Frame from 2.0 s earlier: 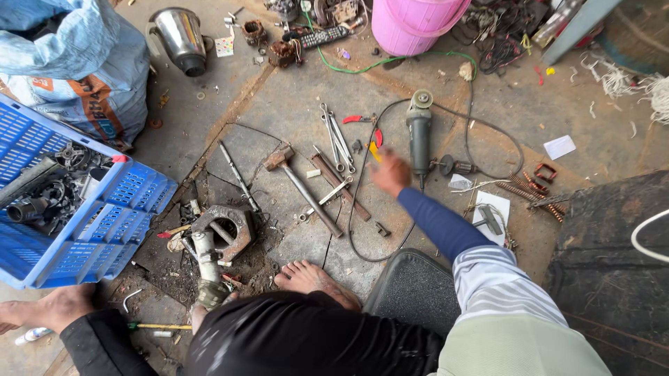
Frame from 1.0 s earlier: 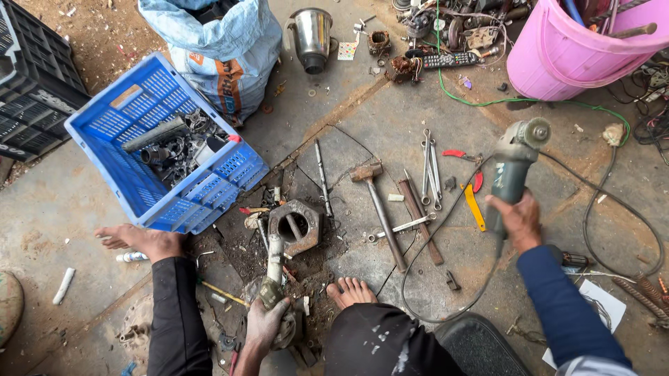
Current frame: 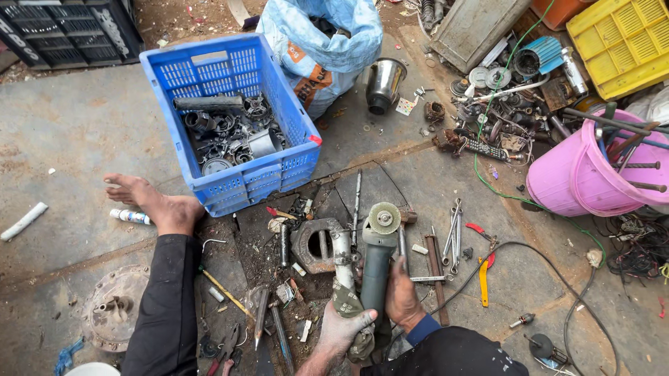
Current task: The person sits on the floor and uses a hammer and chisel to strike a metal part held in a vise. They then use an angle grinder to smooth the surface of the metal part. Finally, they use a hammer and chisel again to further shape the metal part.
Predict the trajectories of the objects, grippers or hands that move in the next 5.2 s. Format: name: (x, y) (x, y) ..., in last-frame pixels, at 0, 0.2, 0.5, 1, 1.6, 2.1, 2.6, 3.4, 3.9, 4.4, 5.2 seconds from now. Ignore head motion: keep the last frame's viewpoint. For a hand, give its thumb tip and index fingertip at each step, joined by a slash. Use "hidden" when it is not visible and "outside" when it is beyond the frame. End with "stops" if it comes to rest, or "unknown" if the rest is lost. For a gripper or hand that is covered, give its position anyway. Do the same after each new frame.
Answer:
grey-green angle grinder: (378, 261) (381, 266) (384, 263) (388, 267) (385, 273) (389, 284) (380, 283) (371, 269) stops
whitish metal tube part: (343, 263) (346, 265) (349, 263) (344, 267) (320, 267) (326, 262) (318, 270) stops
olive green rag: (358, 324) (355, 323) (357, 321) (356, 320) (313, 305) (311, 295) (304, 304) (306, 297) stops
left hand: (377, 316)/(364, 314) (376, 316)/(362, 304) (378, 316)/(368, 300) (374, 310)/(362, 304) (327, 295)/(306, 292) (322, 288)/(306, 283) (314, 295)/(301, 295) (319, 296)/(302, 298) stops
right hand: (403, 255)/(367, 257) (407, 249)/(366, 254) (404, 250)/(369, 253) (410, 252)/(378, 259) (380, 279)/(382, 267) (380, 284)/(384, 276) (374, 286)/(383, 270) (361, 273)/(374, 248) stops

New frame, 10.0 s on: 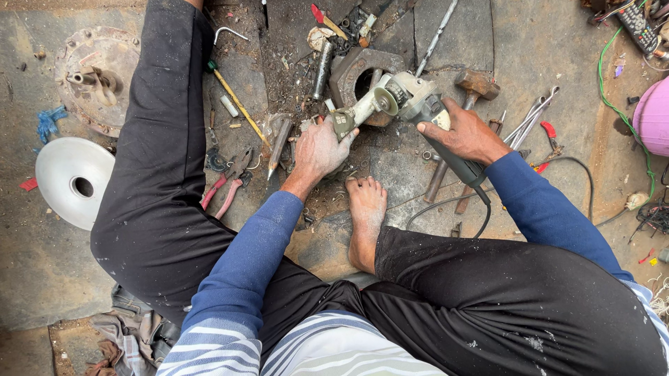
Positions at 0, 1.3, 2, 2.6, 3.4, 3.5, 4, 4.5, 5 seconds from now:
grey-green angle grinder: (437, 125) (438, 124) (440, 126) (442, 130) (437, 127) (437, 125) (446, 143) (444, 179) (435, 183)
olive green rag: (342, 129) (343, 128) (344, 130) (344, 129) (344, 130) (343, 129) (340, 134) (327, 162) (329, 160)
left hand: (356, 133)/(335, 123) (357, 134)/(335, 126) (358, 133)/(335, 125) (358, 132)/(337, 125) (357, 132)/(338, 125) (358, 132)/(338, 124) (356, 131)/(339, 127) (343, 119)/(340, 133) (337, 115)/(337, 130)
right hand: (419, 128)/(438, 107) (422, 127)/(447, 100) (423, 128)/(447, 103) (425, 133)/(451, 104) (421, 129)/(446, 99) (421, 128)/(445, 99) (427, 141)/(450, 111) (441, 174)/(452, 158) (436, 174)/(438, 162)

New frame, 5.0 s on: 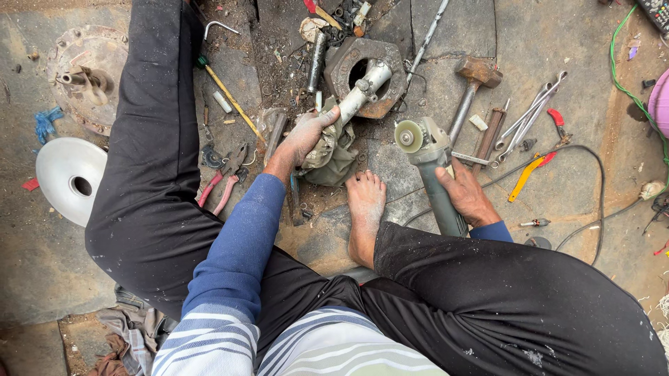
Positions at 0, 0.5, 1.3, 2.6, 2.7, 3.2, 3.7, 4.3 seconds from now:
grey-green angle grinder: (436, 178) (435, 175) (587, 224) (570, 198) (566, 199) (573, 202) stops
whitish metal tube part: (360, 94) (360, 94) (337, 79) (337, 72) (338, 70) (336, 68) (342, 80) (339, 79)
olive green rag: (329, 155) (327, 152) (310, 140) (314, 128) (316, 128) (306, 126) (307, 131) (306, 132)
left hand: (336, 109)/(337, 124) (347, 129)/(333, 123) (324, 133)/(310, 119) (328, 114)/(309, 87) (328, 114)/(308, 88) (322, 117)/(295, 82) (300, 130)/(285, 94) (308, 121)/(290, 97)
right hand: (438, 168)/(441, 156) (439, 177)/(443, 165) (523, 217)/(551, 192) (557, 182)/(566, 200) (556, 185)/(565, 201) (462, 145)/(473, 142) (426, 131)/(434, 125) (385, 131)/(392, 125)

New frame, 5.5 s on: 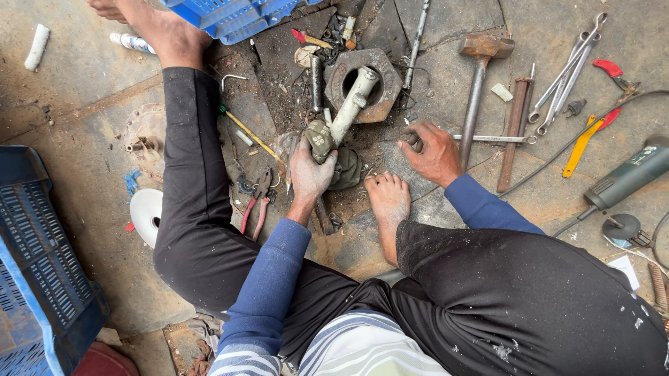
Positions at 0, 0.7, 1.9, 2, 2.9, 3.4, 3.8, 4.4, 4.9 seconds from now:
whitish metal tube part: (351, 107) (355, 110) (363, 106) (362, 104) (358, 107) (356, 110) (339, 142) stops
olive green rag: (333, 158) (339, 156) (337, 156) (338, 156) (338, 155) (338, 155) (314, 173) (276, 200) (276, 200)
long steel chisel: (322, 212) (322, 212) (416, 163) (417, 116) (403, 76) (390, 79) (389, 80) (387, 72) (354, 76)
left hand: (334, 153)/(317, 138) (338, 151)/(319, 128) (349, 146)/(328, 126) (350, 146)/(330, 127) (349, 142)/(330, 123) (348, 144)/(328, 127) (329, 192)/(303, 175) (419, 58)/(416, 48) (378, 57)/(380, 73)
right hand: (400, 143)/(407, 133) (357, 205)/(352, 197) (435, 188)/(410, 160) (421, 163)/(411, 143) (384, 98)/(378, 85) (387, 94)/(375, 85) (387, 96)/(377, 86) (385, 98)/(383, 78) (471, 115)/(490, 108)

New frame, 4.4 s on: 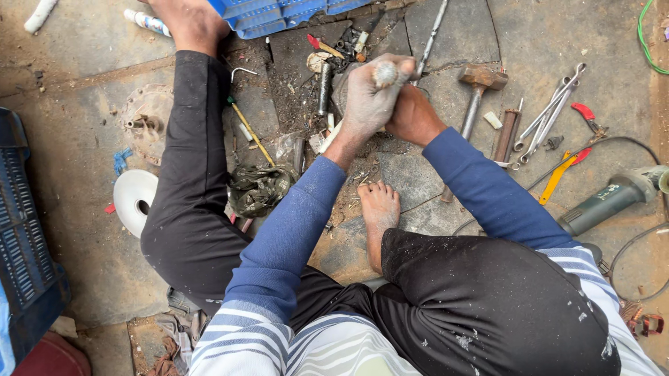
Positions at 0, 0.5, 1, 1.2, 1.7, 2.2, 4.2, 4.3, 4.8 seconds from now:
long steel chisel: (384, 84) (355, 80) (361, 91) (362, 98) (373, 107) (376, 106) (385, 102) (394, 118) (393, 113)
rusty hammer with metal handle: (469, 117) (469, 117) (469, 118) (480, 117) (494, 113) (416, 180) (394, 204) (438, 191) (459, 195)
left hand: (414, 73)/(412, 65) (379, 66)/(378, 83) (389, 74)/(364, 95) (388, 81)/(368, 101) (401, 86)/(391, 97) (405, 101)/(401, 85) (410, 106)/(412, 91) (412, 107)/(410, 93) (413, 102)/(407, 99)
right hand: (378, 109)/(378, 91) (452, 138)/(469, 135) (457, 136)/(465, 129) (470, 116)/(469, 119) (525, 128)/(514, 98) (497, 177)/(485, 126) (465, 164)/(475, 164) (495, 157)/(500, 176) (493, 159)/(494, 165)

